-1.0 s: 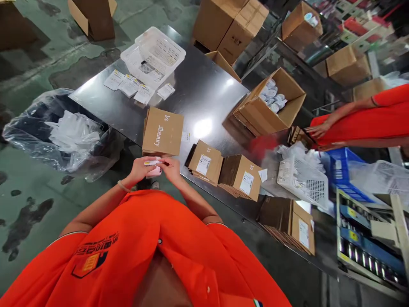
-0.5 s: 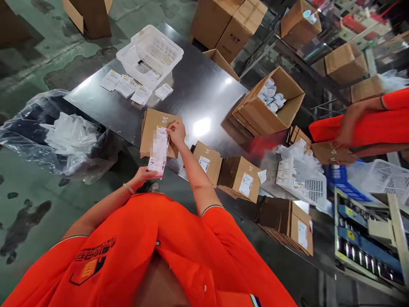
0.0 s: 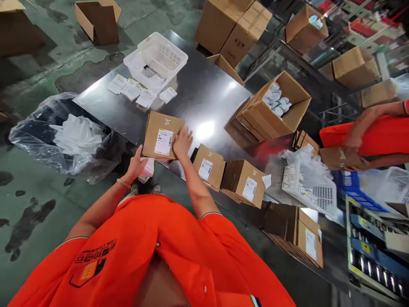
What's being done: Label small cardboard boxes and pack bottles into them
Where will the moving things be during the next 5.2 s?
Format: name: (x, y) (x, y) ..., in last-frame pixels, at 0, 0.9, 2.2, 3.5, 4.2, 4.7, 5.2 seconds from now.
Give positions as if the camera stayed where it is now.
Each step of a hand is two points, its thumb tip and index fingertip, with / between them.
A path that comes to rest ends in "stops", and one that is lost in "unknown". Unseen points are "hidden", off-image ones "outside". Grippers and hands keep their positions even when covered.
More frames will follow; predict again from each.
strip of shipping labels: (147, 170) (150, 174) (149, 178) (149, 178) (159, 170) (144, 173) (147, 174)
flat small cardboard box: (162, 136) (208, 167) (208, 167) hidden hidden hidden hidden
flat small cardboard box: hidden hidden hidden (163, 137) (163, 137) (163, 137) (192, 142)
white shipping label: (164, 142) (204, 168) (204, 168) hidden hidden hidden hidden
white shipping label: hidden hidden hidden hidden (162, 153) (163, 144) (192, 149)
left hand: (147, 161)/(145, 151) (141, 158)/(141, 158) (148, 179)/(144, 179) (141, 160)/(145, 160) (163, 176)/(160, 171) (146, 173)/(144, 173) unknown
right hand: (172, 137)/(176, 131) (151, 171)/(154, 168) (161, 135)/(166, 126) (153, 174)/(154, 168) (167, 143)/(167, 145) (156, 140)/(161, 130) (206, 152)/(203, 152)

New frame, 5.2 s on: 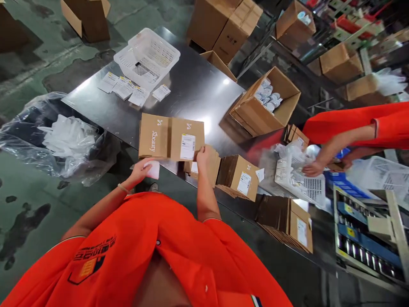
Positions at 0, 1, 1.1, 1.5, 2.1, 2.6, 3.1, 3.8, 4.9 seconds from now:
strip of shipping labels: (143, 173) (151, 174) (152, 174) (154, 167) (142, 172) (151, 173) (146, 176) (152, 168) (149, 167)
flat small cardboard box: (187, 139) (202, 160) (202, 160) (202, 160) (202, 160) hidden hidden hidden hidden
flat small cardboard box: (154, 136) (154, 136) (154, 136) (154, 136) (154, 136) (199, 147) (202, 158) stops
white shipping label: (187, 147) (202, 163) (202, 163) (202, 163) (202, 163) hidden hidden hidden hidden
white shipping label: hidden (148, 165) (149, 164) (156, 151) (156, 141) (198, 154) (201, 161) stops
right hand: (202, 149)/(198, 149) (149, 165)/(151, 163) (151, 164)/(153, 163) (161, 145)/(162, 147) (158, 140)/(162, 131) (210, 154)/(207, 155) (148, 177)/(149, 172) (154, 164)/(154, 166) (177, 141)/(176, 142)

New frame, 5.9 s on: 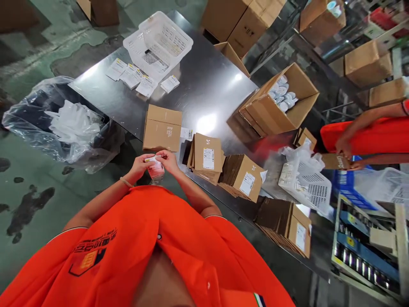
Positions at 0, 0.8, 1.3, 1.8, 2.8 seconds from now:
strip of shipping labels: (155, 167) (157, 164) (146, 169) (147, 160) (149, 171)
flat small cardboard box: (162, 129) (162, 129) (162, 129) (164, 129) (211, 153)
white shipping label: hidden (162, 141) (161, 137) (164, 135) (209, 156)
left hand: (157, 163)/(154, 155) (161, 166)/(155, 165) (150, 173)/(145, 174) (150, 151)/(149, 143) unknown
right hand: (154, 158)/(156, 156) (169, 128)/(169, 132) (165, 125)/(169, 117) (180, 133)/(181, 134) (152, 164)/(154, 160)

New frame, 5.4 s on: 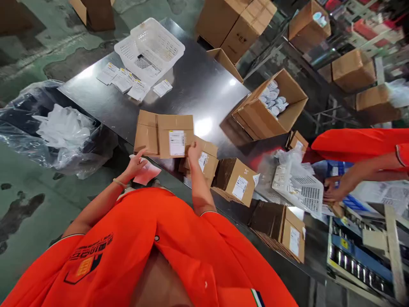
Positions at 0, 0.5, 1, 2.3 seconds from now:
strip of shipping labels: (146, 173) (139, 167) (138, 174) hidden
flat small cardboard box: (176, 136) (205, 156) stops
left hand: (147, 162)/(147, 151) (138, 161)/(139, 157) (128, 157)/(129, 155) unknown
right hand: (194, 144)/(190, 145) (142, 173)/(143, 154) (136, 166)/(137, 163) (148, 137)/(151, 125)

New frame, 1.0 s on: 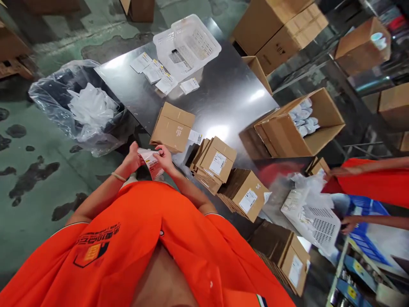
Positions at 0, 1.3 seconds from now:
right hand: (150, 153)/(152, 152) (166, 128)/(171, 118)

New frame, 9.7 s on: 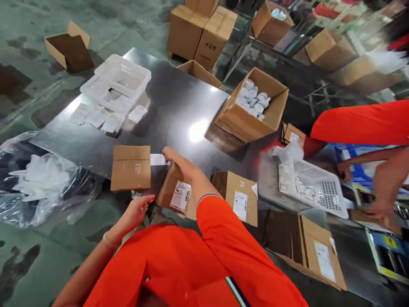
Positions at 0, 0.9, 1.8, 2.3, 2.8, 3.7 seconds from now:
strip of shipping labels: (137, 196) (145, 210) (132, 224) (139, 223) (148, 222) (145, 211)
white label on backing paper: (158, 159) (178, 220) (156, 257) (168, 256) (167, 252) (178, 229)
left hand: (147, 203)/(155, 199) (182, 194)/(172, 185) (174, 216)/(168, 198) (180, 213)/(179, 208) (181, 215)/(178, 208) (183, 199)/(180, 198)
right hand: (166, 161)/(165, 158) (187, 182)/(191, 178) (183, 208)/(186, 210) (177, 215)/(180, 213) (182, 214)/(180, 211) (177, 195)/(182, 199)

